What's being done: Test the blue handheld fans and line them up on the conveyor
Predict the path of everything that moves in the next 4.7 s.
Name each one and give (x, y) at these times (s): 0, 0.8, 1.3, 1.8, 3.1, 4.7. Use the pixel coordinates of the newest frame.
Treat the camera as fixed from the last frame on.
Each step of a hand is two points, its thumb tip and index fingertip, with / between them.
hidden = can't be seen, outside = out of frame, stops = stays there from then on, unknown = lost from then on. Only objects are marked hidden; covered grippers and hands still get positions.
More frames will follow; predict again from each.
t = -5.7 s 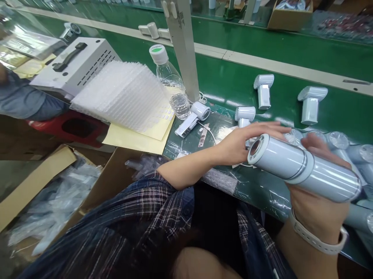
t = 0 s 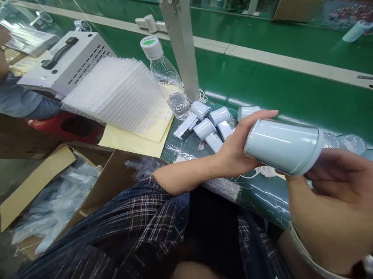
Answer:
light blue handheld fan: (283, 147) (282, 138) (269, 133) (266, 138) (267, 147) (258, 161)
left hand: (280, 167)/(273, 112) (285, 172)/(273, 112) (289, 178)/(288, 148) (281, 177)/(263, 117) (277, 184)/(264, 123) (274, 181)/(254, 136)
right hand: (280, 165)/(297, 151) (278, 159)/(301, 146) (276, 158)/(300, 153) (278, 161)/(290, 152) (283, 168)/(288, 140) (283, 179)/(321, 186)

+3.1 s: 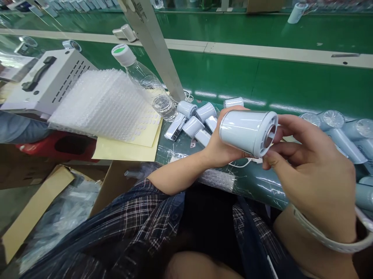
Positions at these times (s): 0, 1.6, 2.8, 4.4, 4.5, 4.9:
white charging cable: (241, 164) hidden (227, 164) stops
left hand: (261, 167)/(243, 112) (255, 163)/(235, 125) (171, 91)/(212, 106) (258, 144)/(256, 142) unknown
right hand: (264, 151)/(264, 123) (266, 161)/(296, 160) (207, 50)/(236, 64) (276, 50)/(283, 44) (276, 45)/(284, 38) unknown

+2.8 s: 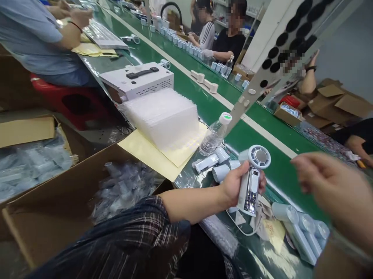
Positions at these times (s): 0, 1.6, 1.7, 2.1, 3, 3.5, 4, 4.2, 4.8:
light blue handheld fan: (254, 178) (294, 141) (294, 139) (294, 141) (295, 150) stops
light blue handheld fan: (239, 172) (239, 172) (239, 172) (239, 172) (239, 172) (251, 177) (251, 162) (254, 167) (250, 169)
light blue handheld fan: (259, 176) (259, 176) (259, 176) (259, 176) (251, 173) (282, 202) (281, 176) (281, 178) (272, 179)
left hand: (247, 157)/(259, 176) (282, 225)/(273, 218) unknown
right hand: (287, 159)/(290, 167) (288, 148)/(293, 147) (288, 145)/(294, 144) unknown

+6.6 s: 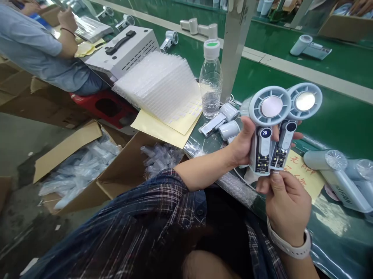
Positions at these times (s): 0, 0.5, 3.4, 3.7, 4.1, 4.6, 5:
light blue handheld fan: (265, 125) (265, 131) (313, 185) (260, 144) (274, 156) (267, 156) (261, 152)
light blue handheld fan: (295, 120) (295, 127) hidden (352, 202) (347, 204) (328, 202) (324, 201)
white charging cable: (245, 182) (257, 190) hidden (272, 189) stops
left hand: (238, 97)/(270, 136) (241, 105)/(272, 137) (283, 201)/(282, 173) (269, 176)/(274, 163) (282, 211)/(274, 174) (279, 200)/(274, 172) (268, 188)/(266, 169)

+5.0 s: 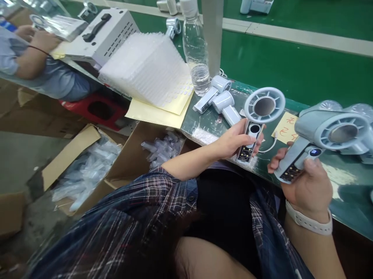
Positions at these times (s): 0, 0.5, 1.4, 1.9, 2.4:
light blue handheld fan: (257, 121) (254, 115) (285, 128) (281, 132) (278, 132)
light blue handheld fan: (318, 142) (305, 138) (329, 148) (322, 154) (336, 159)
left hand: (263, 139)/(261, 128) (262, 135)/(255, 119) (276, 132)/(263, 129) (290, 142)/(284, 145) (277, 156)/(285, 127)
right hand: (303, 156)/(289, 148) (296, 154)/(286, 146) (333, 154)/(304, 143) (324, 152)/(299, 143) (356, 166)/(321, 150)

